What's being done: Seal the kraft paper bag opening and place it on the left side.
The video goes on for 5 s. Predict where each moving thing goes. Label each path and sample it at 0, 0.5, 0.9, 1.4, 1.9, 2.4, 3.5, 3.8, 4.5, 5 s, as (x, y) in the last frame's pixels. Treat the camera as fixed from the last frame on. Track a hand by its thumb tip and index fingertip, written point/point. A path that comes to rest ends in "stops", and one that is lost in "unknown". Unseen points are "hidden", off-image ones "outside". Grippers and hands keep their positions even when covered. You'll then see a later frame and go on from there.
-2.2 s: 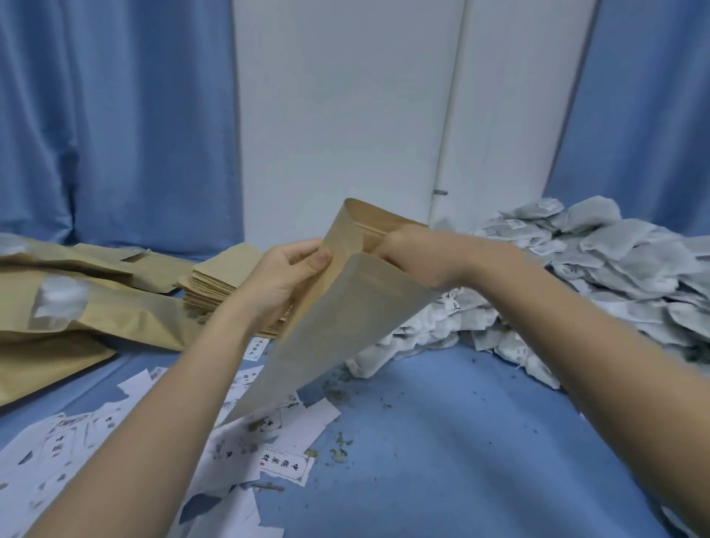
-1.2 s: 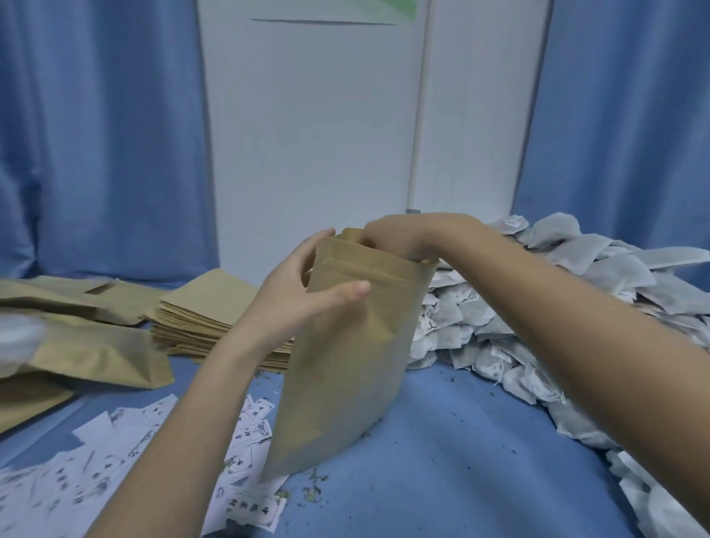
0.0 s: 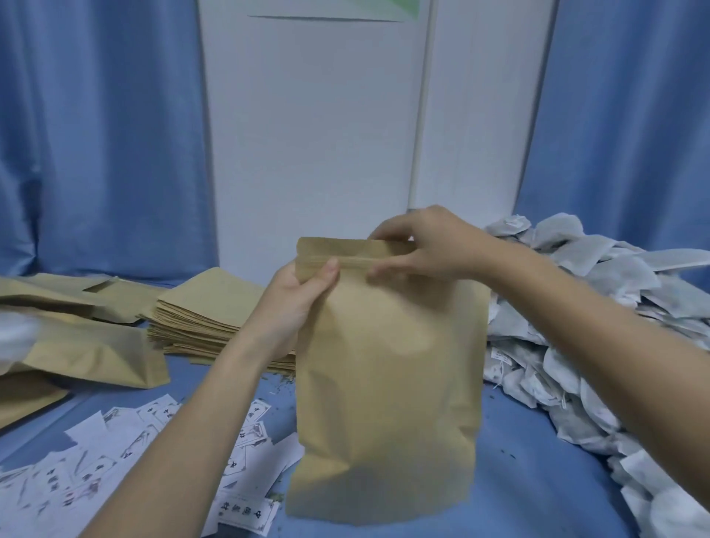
kraft paper bag: (388, 377) (393, 374) (398, 375) (390, 373) (390, 380) (410, 384) (387, 356) (358, 345) (68, 275) (68, 275)
kraft paper bag: (220, 297) (220, 297) (220, 297) (220, 297) (220, 297) (220, 297) (220, 297) (220, 297) (220, 297) (236, 299)
left hand: (339, 261)/(353, 262) (322, 249)/(312, 281) (335, 249)/(318, 276) (321, 253)/(310, 278) (310, 255)/(306, 277) (336, 258)/(330, 289) (322, 288)/(339, 296) (251, 306)/(305, 314) (129, 305)/(160, 305) (200, 323)/(199, 339)
right hand: (364, 269)/(370, 251) (343, 258)/(365, 264) (337, 260)/(370, 263) (377, 267)/(403, 263) (416, 269)/(467, 257) (337, 250)/(380, 268) (438, 356)/(430, 345) (411, 349)/(401, 339) (142, 270)/(143, 287) (225, 332)/(254, 305)

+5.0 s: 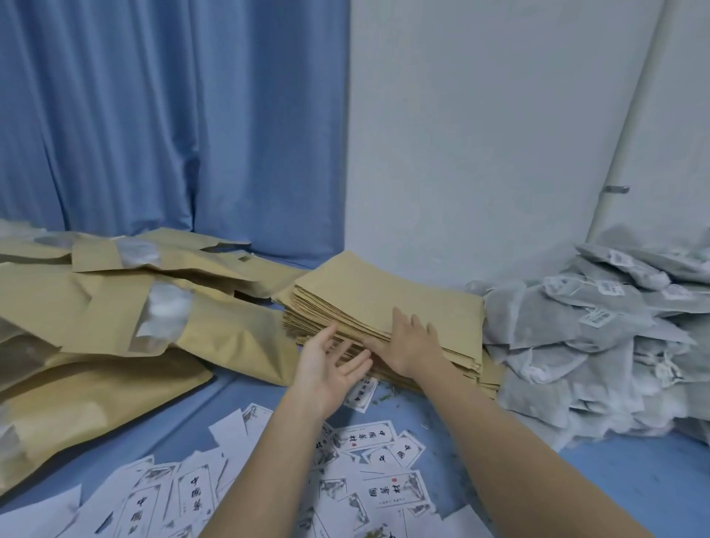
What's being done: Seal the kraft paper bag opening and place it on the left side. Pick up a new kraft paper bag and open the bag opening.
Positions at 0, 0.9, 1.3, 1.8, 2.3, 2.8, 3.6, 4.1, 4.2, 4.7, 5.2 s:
kraft paper bag: (388, 300) (453, 285) (493, 439) (471, 450) (499, 458) (508, 461) (568, 431) outside outside outside outside
left hand: (344, 324)/(337, 338) (360, 379)/(382, 282) (395, 472)/(464, 393) (607, 424)/(524, 384) (542, 396)/(563, 437) (539, 408)/(539, 429) (622, 446)/(660, 498) outside outside outside outside
right hand: (365, 334)/(396, 303) (503, 306)/(455, 308) (601, 423)/(634, 461) (563, 455)/(561, 460) (559, 434)/(543, 435) (601, 448)/(624, 506) (626, 464)/(608, 445) outside unknown

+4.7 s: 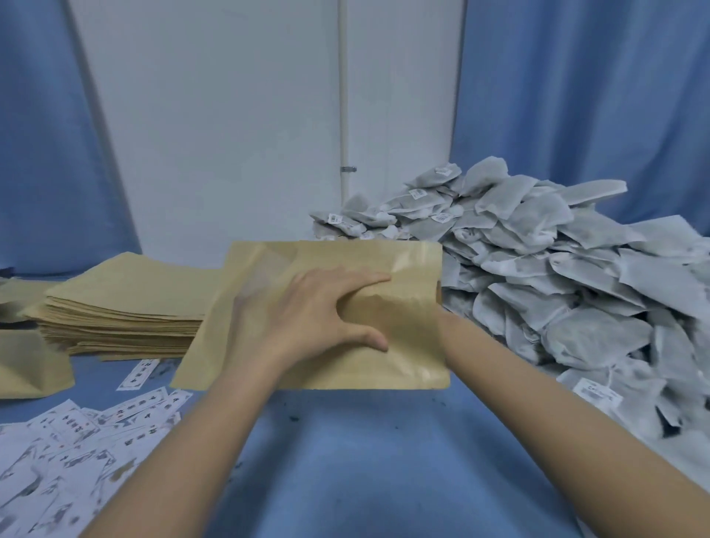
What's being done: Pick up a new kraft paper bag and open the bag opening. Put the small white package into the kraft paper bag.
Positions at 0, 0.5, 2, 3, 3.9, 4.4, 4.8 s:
kraft paper bag: (322, 314) (367, 318) (361, 306) (381, 286) (400, 290) (327, 325) (326, 337)
small white package: hidden (502, 262) (434, 259) hidden hidden hidden hidden
left hand: (393, 347)/(397, 270) (423, 322)/(403, 267) (421, 309)/(395, 253) (427, 301)/(414, 251) (456, 302)/(441, 251) (388, 320)/(372, 255) (396, 326)/(380, 268)
right hand: (378, 322)/(385, 307) (505, 275)/(514, 257) (417, 271)/(418, 273) (475, 258)/(497, 234) (444, 270)/(429, 273) (391, 282)/(384, 278) (505, 265)/(515, 241)

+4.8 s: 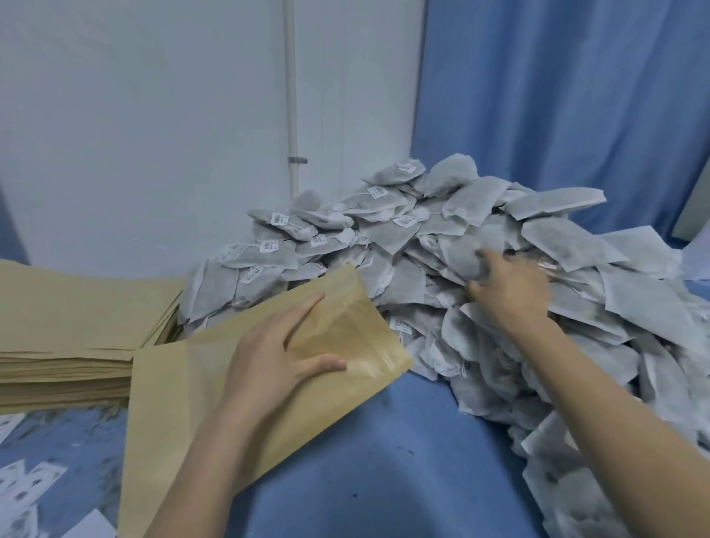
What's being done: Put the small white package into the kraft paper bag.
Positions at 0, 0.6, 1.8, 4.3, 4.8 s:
kraft paper bag: (255, 388) (276, 375) (285, 367) (287, 394) outside
small white package: hidden (476, 276) (425, 305) hidden hidden
left hand: (352, 367)/(331, 289) (363, 373)/(346, 286) (364, 361)/(344, 282) (405, 453)/(419, 300) outside
right hand: (476, 279)/(485, 250) (370, 329)/(344, 311) (442, 286)/(452, 284) unknown

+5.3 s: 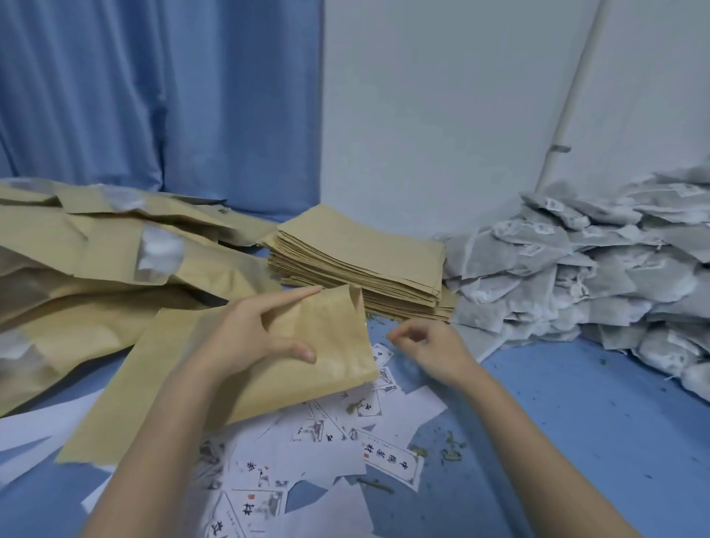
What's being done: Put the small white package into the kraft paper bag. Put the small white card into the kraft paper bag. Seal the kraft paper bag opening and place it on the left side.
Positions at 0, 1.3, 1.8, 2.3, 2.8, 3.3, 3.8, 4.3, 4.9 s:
kraft paper bag: (233, 366) (239, 362) (409, 318) (614, 238) (642, 315) (666, 368) outside (694, 363) (701, 372)
left hand: (319, 365)/(326, 287) (335, 367)/(341, 291) (458, 323)/(461, 230) (631, 235)/(628, 149) (679, 156)/outside (600, 157)/(594, 176) (608, 166)/(601, 196) (583, 173)/(584, 204) (581, 192)/(585, 215)
right hand: (393, 338)/(383, 339) (409, 336)/(401, 325) (442, 277)/(426, 254) (534, 230)/(517, 225) (608, 210)/(586, 226) outside (633, 204)/(661, 200) (607, 190)/(659, 204) (646, 199)/(692, 201)

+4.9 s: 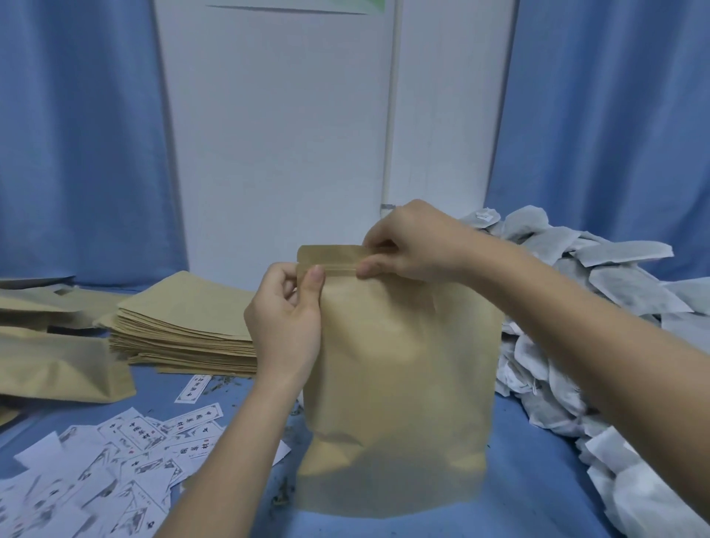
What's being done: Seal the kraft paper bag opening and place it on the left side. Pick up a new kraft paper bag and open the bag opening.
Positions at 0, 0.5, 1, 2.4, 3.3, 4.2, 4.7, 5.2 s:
kraft paper bag: (397, 379) (394, 381) (396, 374) (392, 386) (367, 352) outside stops
kraft paper bag: (189, 304) (189, 304) (189, 304) (189, 304) (189, 304) (189, 304) (205, 310) (159, 326)
left hand: (314, 263)/(311, 281) (329, 268)/(328, 277) (323, 270)/(324, 280) (310, 276)/(311, 287) (299, 297)/(316, 305) (55, 312)/(97, 313) (161, 338)/(166, 353) (170, 348)/(171, 347)
right hand: (349, 265)/(383, 262) (390, 277)/(430, 262) (394, 258)/(454, 259) (380, 220)/(419, 264) (419, 361)/(411, 345) (89, 280)/(93, 295) (200, 351)/(223, 330) (186, 380)/(183, 370)

